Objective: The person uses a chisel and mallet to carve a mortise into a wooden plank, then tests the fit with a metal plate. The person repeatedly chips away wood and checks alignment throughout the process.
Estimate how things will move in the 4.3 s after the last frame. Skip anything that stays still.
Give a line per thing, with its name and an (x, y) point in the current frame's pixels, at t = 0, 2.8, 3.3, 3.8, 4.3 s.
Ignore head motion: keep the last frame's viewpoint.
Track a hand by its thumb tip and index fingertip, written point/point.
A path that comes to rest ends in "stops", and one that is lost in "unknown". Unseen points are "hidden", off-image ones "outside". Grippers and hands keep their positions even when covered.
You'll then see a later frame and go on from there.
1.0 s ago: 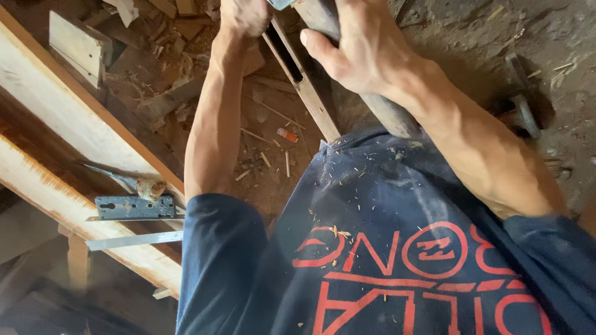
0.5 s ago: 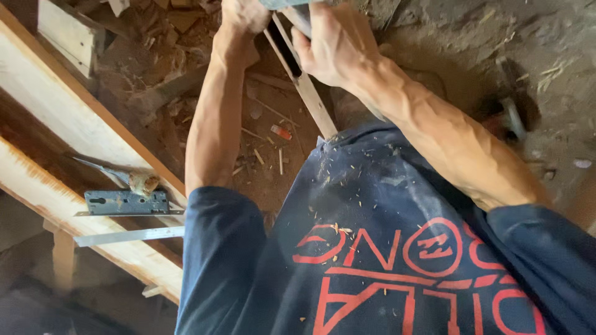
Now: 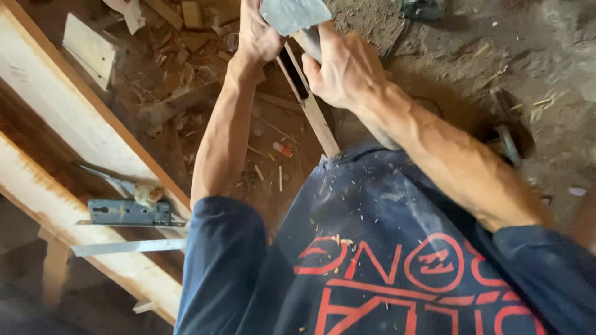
hatchet with wooden handle: (307, 35) (340, 42) (313, 46) (316, 51) (340, 44)
right hand: (309, 49)/(313, 14) (331, 45)/(341, 28) (317, 52)/(320, 22) (321, 67)/(329, 51) (342, 67)/(351, 46)

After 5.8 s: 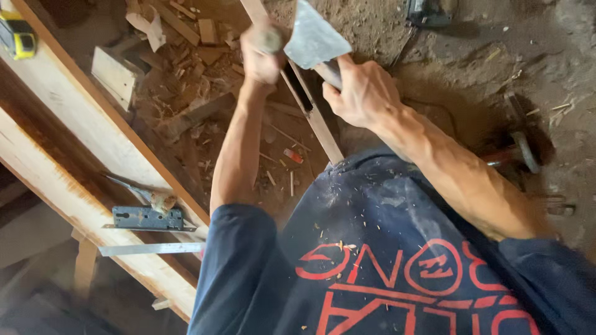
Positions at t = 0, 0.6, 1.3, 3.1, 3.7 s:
hatchet with wooden handle: (326, 65) (340, 53) (314, 67) (312, 44) (310, 59)
left hand: (284, 36)/(285, 30) (298, 43)/(289, 27) (299, 51)/(295, 34) (285, 16)/(281, 6) (290, 36)/(287, 28)
right hand: (331, 81)/(341, 62) (330, 71)/(342, 43) (317, 86)/(331, 86) (309, 60)/(321, 49) (303, 61)/(309, 43)

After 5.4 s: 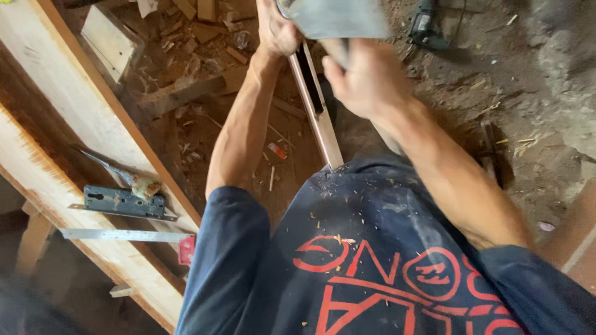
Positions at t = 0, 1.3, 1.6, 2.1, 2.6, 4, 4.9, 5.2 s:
hatchet with wooden handle: (337, 43) (320, 61) (308, 63) (313, 67) (355, 55) (351, 65) (311, 80) (317, 82)
wood chisel: hidden (268, 44) (271, 42) (275, 38) (258, 7) (264, 20) (280, 45) (285, 52)
right hand: (329, 53)/(339, 36) (314, 76)/(330, 57) (312, 82)/(325, 69) (317, 83)/(327, 76) (342, 75)/(355, 50) (342, 83)/(357, 57) (312, 86)/(324, 83) (321, 86)/(329, 71)

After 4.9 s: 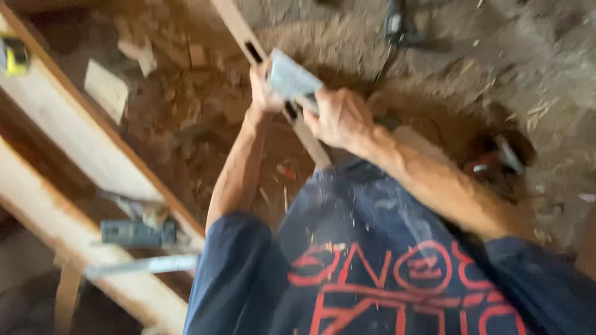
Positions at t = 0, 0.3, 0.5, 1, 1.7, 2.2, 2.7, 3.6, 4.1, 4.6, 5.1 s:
hatchet with wooden handle: (305, 95) (311, 97) (323, 81) (340, 67) (320, 84) (373, 84) (346, 108) (400, 83) (362, 80) (320, 56) (298, 59)
wood chisel: (274, 66) (279, 72) (240, 30) (270, 44) (283, 54) (305, 70) (307, 87) hidden hidden hidden (287, 47)
left hand: (295, 68)/(289, 54) (293, 66)/(290, 57) (265, 39)/(263, 38) (286, 44)/(279, 34) (301, 49)/(296, 44) (317, 78)/(313, 67) (323, 91)/(315, 85) unknown
right hand: (307, 100)/(318, 96) (315, 100)/(321, 85) (323, 97)/(331, 79) (332, 88)/(341, 61) (322, 96)/(326, 72) (354, 103)/(366, 84) (342, 120)/(354, 116) (387, 106)/(400, 102) (351, 103)/(365, 93) (305, 78)/(316, 56) (288, 67)/(286, 45)

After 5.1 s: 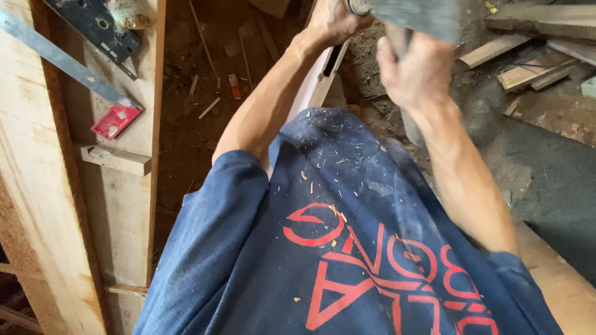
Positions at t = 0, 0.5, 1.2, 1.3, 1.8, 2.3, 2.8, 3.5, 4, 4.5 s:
hatchet with wooden handle: (402, 35) (451, 35) (437, 29) (434, 19) (390, 5) outside (399, 12) (448, 29) (381, 7) (405, 8)
wood chisel: (357, 6) (357, 2) outside outside outside outside outside outside outside outside
left hand: (371, 15)/(366, 3) (363, 3)/(360, 2) outside/(364, 3) outside/(364, 2) outside outside outside outside outside outside
right hand: (386, 34)/(405, 11) (428, 46)/(436, 47) (414, 43)/(427, 43) (409, 30)/(423, 23) (390, 15)/outside (395, 18)/(410, 1) (390, 31)/(401, 26) (424, 45)/(441, 43) (375, 23)/outside (388, 14)/outside

